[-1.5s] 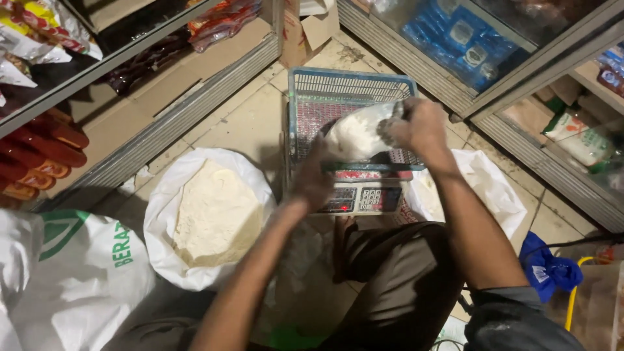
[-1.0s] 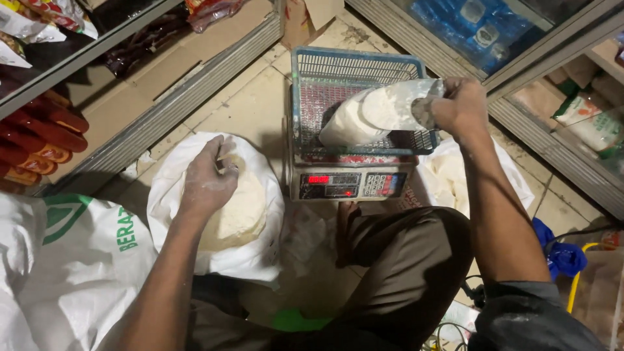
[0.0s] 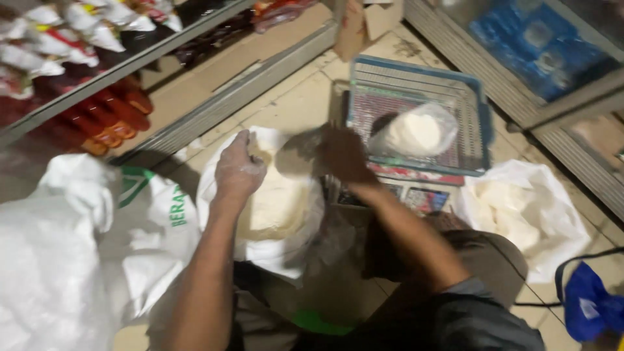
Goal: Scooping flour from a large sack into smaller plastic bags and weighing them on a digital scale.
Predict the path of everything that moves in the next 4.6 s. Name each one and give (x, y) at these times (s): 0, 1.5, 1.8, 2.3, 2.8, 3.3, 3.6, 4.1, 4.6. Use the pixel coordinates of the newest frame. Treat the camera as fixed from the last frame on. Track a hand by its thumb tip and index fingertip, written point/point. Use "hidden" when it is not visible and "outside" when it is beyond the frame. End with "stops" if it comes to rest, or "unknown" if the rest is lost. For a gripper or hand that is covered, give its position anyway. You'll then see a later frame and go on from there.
metal flour scoop: (300, 152) (429, 132) (450, 123) (462, 118) (306, 149) (292, 156) (443, 112) (425, 129) (449, 124)
left hand: (255, 159)/(247, 134) (398, 146)/(406, 122) (325, 154)/(332, 137) (266, 163)/(256, 129) (257, 167)/(244, 136) (252, 166)/(250, 143) (332, 164)/(340, 140) (395, 162)/(394, 122) (306, 161)/(306, 144)
right hand: (320, 150)/(325, 147) (440, 131)/(449, 126) (475, 127)/(473, 125) (496, 118)/(499, 122) (324, 143)/(329, 145) (306, 160)/(295, 151) (476, 105)/(480, 113) (439, 130)/(450, 118) (470, 124)/(473, 122)

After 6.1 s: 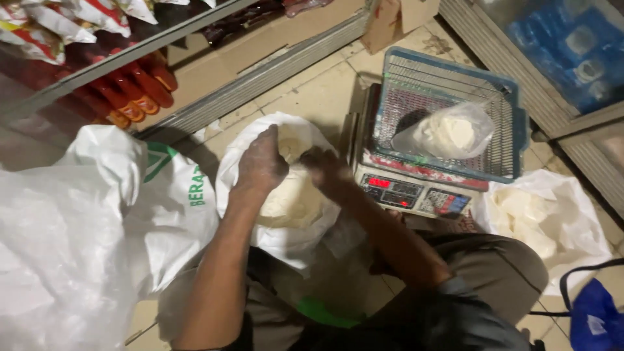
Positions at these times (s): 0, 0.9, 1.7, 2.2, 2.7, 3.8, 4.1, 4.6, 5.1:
metal flour scoop: (295, 163) (456, 132) (493, 123) (478, 124) (288, 179) (452, 129) (446, 132) (481, 125) (471, 123)
left hand: (277, 160)/(273, 127) (423, 169)/(423, 125) (329, 160)/(331, 131) (320, 159)/(322, 130) (275, 151)/(267, 120) (422, 150)/(430, 118) (423, 151)/(431, 110) (325, 163)/(325, 124) (294, 158)/(288, 124)
right hand: (314, 160)/(313, 160) (471, 129)/(476, 124) (534, 124)/(529, 123) (517, 128)/(513, 125) (317, 175)/(316, 173) (465, 131)/(480, 123) (462, 135)/(468, 132) (512, 125)/(514, 123) (503, 120)/(508, 123)

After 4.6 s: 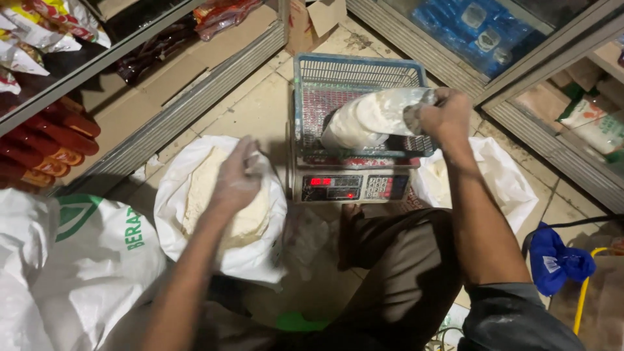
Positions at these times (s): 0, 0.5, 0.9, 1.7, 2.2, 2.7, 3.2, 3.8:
metal flour scoop: (395, 111) (385, 111) (267, 171) (263, 159) (371, 115) (365, 123) (389, 110) (403, 110)
left hand: (255, 176)/(247, 136) (219, 178)/(207, 144) (201, 178)/(188, 147) (207, 167)/(200, 137) (334, 149)/(329, 118) (337, 144)/(338, 107) (254, 171)/(240, 133) (240, 175)/(226, 140)
right hand: (421, 106)/(422, 104) (411, 103)/(415, 106) (294, 156)/(295, 159) (286, 152)/(299, 155) (385, 121)/(402, 102) (376, 122)/(382, 115) (416, 104)/(414, 105) (443, 111)/(439, 111)

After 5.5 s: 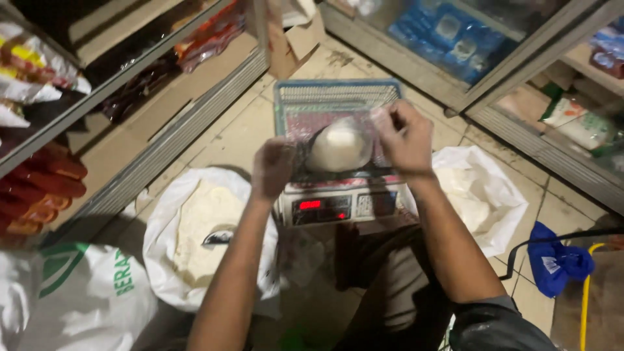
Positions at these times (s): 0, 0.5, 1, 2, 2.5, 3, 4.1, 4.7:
small clear plastic bag of flour: (339, 144) (344, 152) (339, 154) (345, 146) (342, 151) (344, 152) (338, 157) (345, 154)
left hand: (293, 149)/(293, 148) (320, 134)/(335, 136) (330, 130)/(321, 121) (334, 129)/(331, 116) (320, 126)/(317, 128) (330, 118)/(337, 117) (338, 144)/(337, 135) (346, 134)/(331, 101)
right hand: (366, 119)/(373, 126) (356, 135)/(354, 141) (359, 126)/(356, 115) (367, 116)/(362, 120) (371, 114)/(363, 113) (358, 141)/(363, 129) (343, 153)/(345, 153) (349, 137)/(356, 135)

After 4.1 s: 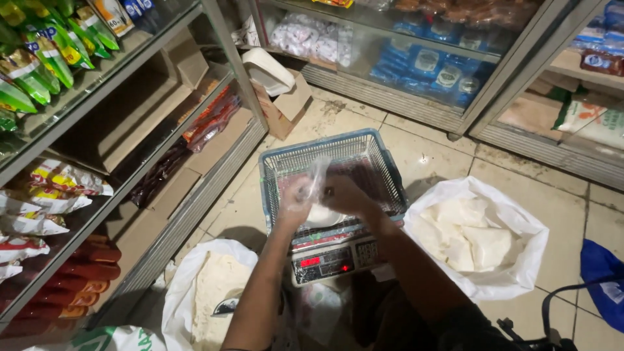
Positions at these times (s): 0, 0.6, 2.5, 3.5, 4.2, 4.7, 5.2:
small clear plastic bag of flour: (321, 205) (321, 204) (312, 192) (319, 175) (309, 200) (315, 211) (319, 209)
left hand: (317, 194)/(314, 185) (315, 187)/(295, 160) (302, 187)/(308, 186) (330, 174)/(320, 166) (310, 186)/(303, 178) (316, 188)/(306, 180) (307, 182)/(309, 176)
right hand: (322, 201)/(325, 200) (320, 188)/(325, 186) (322, 198)/(318, 191) (307, 214)/(302, 210) (297, 181)/(294, 185) (292, 174)/(294, 183) (304, 182)/(302, 167)

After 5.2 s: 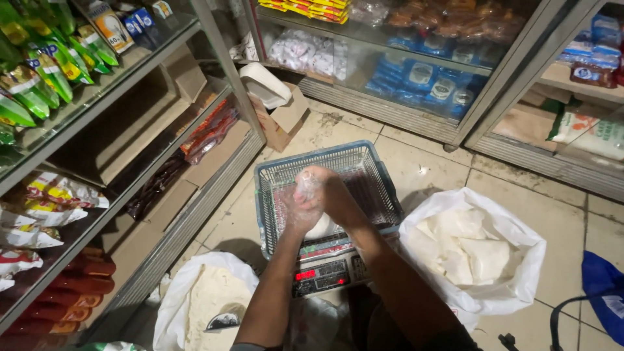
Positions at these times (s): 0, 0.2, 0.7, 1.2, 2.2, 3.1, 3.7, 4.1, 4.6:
small clear plastic bag of flour: (316, 218) (316, 218) (321, 221) (319, 225) (313, 216) (316, 212) (327, 225) (323, 222) (310, 211)
left hand: (304, 193)/(307, 186) (317, 199)/(311, 195) (325, 206)/(317, 200) (321, 211)/(313, 208) (301, 199)/(299, 198) (329, 215)/(316, 200) (328, 200)/(322, 180) (327, 208)/(322, 206) (314, 193)/(313, 191)
right hand: (300, 192)/(298, 177) (308, 192)/(305, 179) (323, 180)/(312, 165) (321, 200)/(321, 186) (311, 184)/(311, 168) (326, 201)/(333, 201) (316, 194)/(317, 192) (333, 200)/(323, 197) (348, 194)/(345, 191)

